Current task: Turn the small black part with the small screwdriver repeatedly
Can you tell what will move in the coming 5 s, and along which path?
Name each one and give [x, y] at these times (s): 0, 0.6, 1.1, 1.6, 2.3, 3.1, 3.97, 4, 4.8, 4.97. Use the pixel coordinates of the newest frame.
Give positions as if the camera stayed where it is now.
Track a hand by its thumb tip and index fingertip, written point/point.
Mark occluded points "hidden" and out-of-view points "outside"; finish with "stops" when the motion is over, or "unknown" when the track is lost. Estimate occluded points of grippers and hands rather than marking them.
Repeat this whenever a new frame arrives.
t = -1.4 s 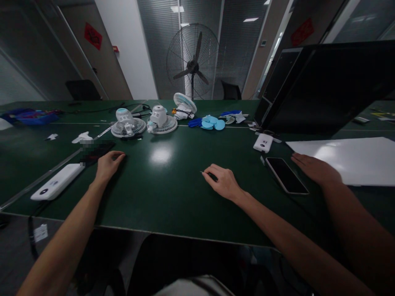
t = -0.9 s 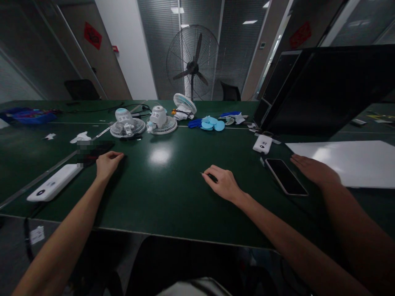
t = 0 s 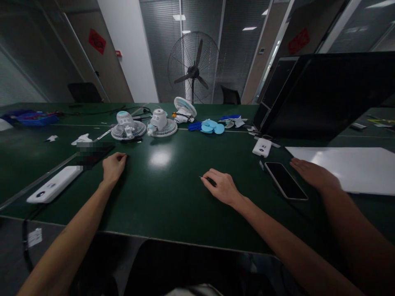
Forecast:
small black part: [124, 157] [173, 173] [188, 186] [188, 186] [188, 185] [187, 184] [196, 190] [195, 189] [117, 160] [116, 162]
small screwdriver: [209, 180] [207, 181] [211, 183] [207, 186] [211, 177] [209, 181] [214, 173] stops
left hand: [127, 157]/[126, 156] [178, 177]/[182, 175] [194, 191]/[196, 183] [194, 190]/[195, 188] [193, 190]/[195, 186] [192, 187]/[192, 184] [195, 194]/[201, 193] [196, 194]/[201, 192] [114, 162]/[115, 157] [110, 164]/[113, 159]
right hand: [203, 179]/[204, 181] [209, 174]/[202, 182] [209, 184]/[207, 182] [205, 188]/[202, 186] [207, 178]/[204, 176] [206, 182]/[204, 181] [210, 173]/[208, 173] stops

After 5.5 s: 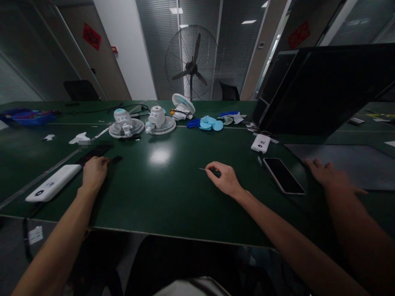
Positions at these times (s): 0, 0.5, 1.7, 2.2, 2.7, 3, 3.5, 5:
small black part: [116, 160] [116, 160] [115, 159] [123, 159] [165, 164] [186, 173] [188, 175] [187, 178]
small screwdriver: [212, 171] [212, 171] [211, 172] [211, 173] [210, 173] [208, 176] [209, 177] [209, 179]
left hand: [110, 161]/[108, 161] [109, 161]/[106, 163] [118, 157]/[113, 158] [125, 158]/[123, 158] [165, 168]/[168, 165] [192, 177]/[194, 174] [194, 180]/[195, 178] [194, 182]/[194, 179]
right hand: [208, 171]/[206, 171] [208, 172]/[205, 171] [207, 173]/[205, 172] [207, 173]/[206, 172] [206, 175]/[204, 173] [206, 177]/[205, 177] stops

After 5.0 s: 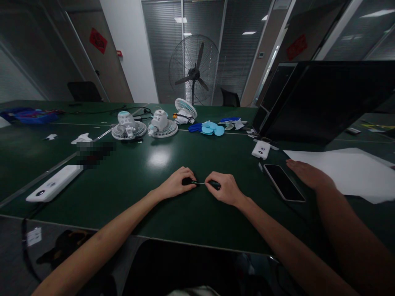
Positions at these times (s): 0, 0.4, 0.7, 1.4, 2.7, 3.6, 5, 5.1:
small black part: [189, 182] [190, 182] [189, 183] [125, 158] stops
left hand: [196, 187]/[196, 184] [196, 188]/[196, 185] [195, 189]/[196, 186] [125, 160]/[123, 157] [115, 157]/[115, 153] [124, 159]/[122, 156] stops

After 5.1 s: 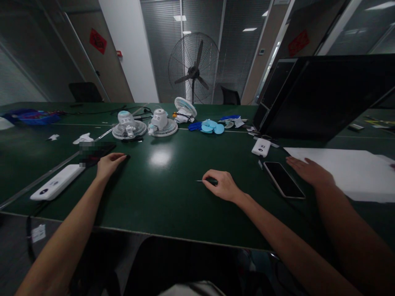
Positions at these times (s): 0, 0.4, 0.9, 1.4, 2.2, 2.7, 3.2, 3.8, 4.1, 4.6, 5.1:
small black part: [125, 157] [125, 157] [130, 158] [190, 180] stops
left hand: [126, 158]/[123, 156] [124, 157]/[122, 157] [131, 158]/[129, 157] [195, 185]/[195, 182] stops

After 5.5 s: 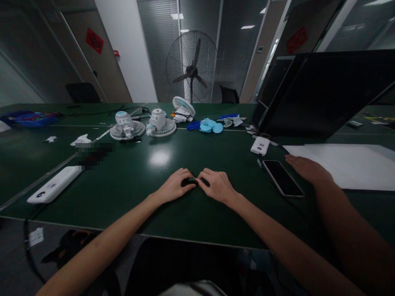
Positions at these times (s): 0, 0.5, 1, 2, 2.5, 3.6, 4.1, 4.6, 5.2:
small black part: [188, 182] [188, 181] [187, 181] [188, 183] [188, 182] [121, 160] [126, 159] stops
small screwdriver: [203, 181] [207, 177] [207, 183] [204, 185] [204, 182] [208, 200] hidden hidden [207, 179]
left hand: [195, 186]/[194, 184] [195, 186]/[197, 178] [193, 185]/[195, 182] [194, 186]/[195, 183] [194, 186]/[195, 183] [126, 162]/[120, 159] [119, 164]/[117, 164] [122, 159]/[121, 157] [126, 160]/[122, 156]
right hand: [198, 181]/[200, 181] [203, 177]/[204, 178] [203, 183]/[204, 183] [200, 185]/[201, 185] [200, 181]/[200, 180] [209, 203]/[199, 195] unknown

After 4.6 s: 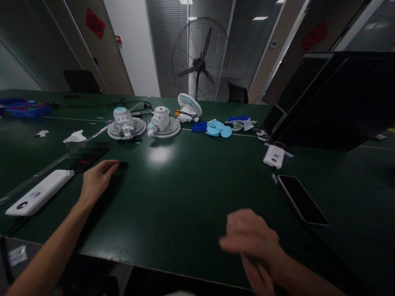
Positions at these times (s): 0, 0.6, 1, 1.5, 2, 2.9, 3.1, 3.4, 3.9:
small screwdriver: hidden [216, 199] [218, 199] [214, 199] [214, 193] [215, 190] [215, 190] [215, 194] [215, 195]
right hand: [230, 259]/[214, 243] [211, 196]/[208, 199] [212, 196]/[208, 198] [218, 200]/[213, 197] [217, 196]/[212, 193] [216, 191]/[211, 188] [216, 192]/[211, 188] [217, 196]/[211, 189] [217, 198]/[211, 189]

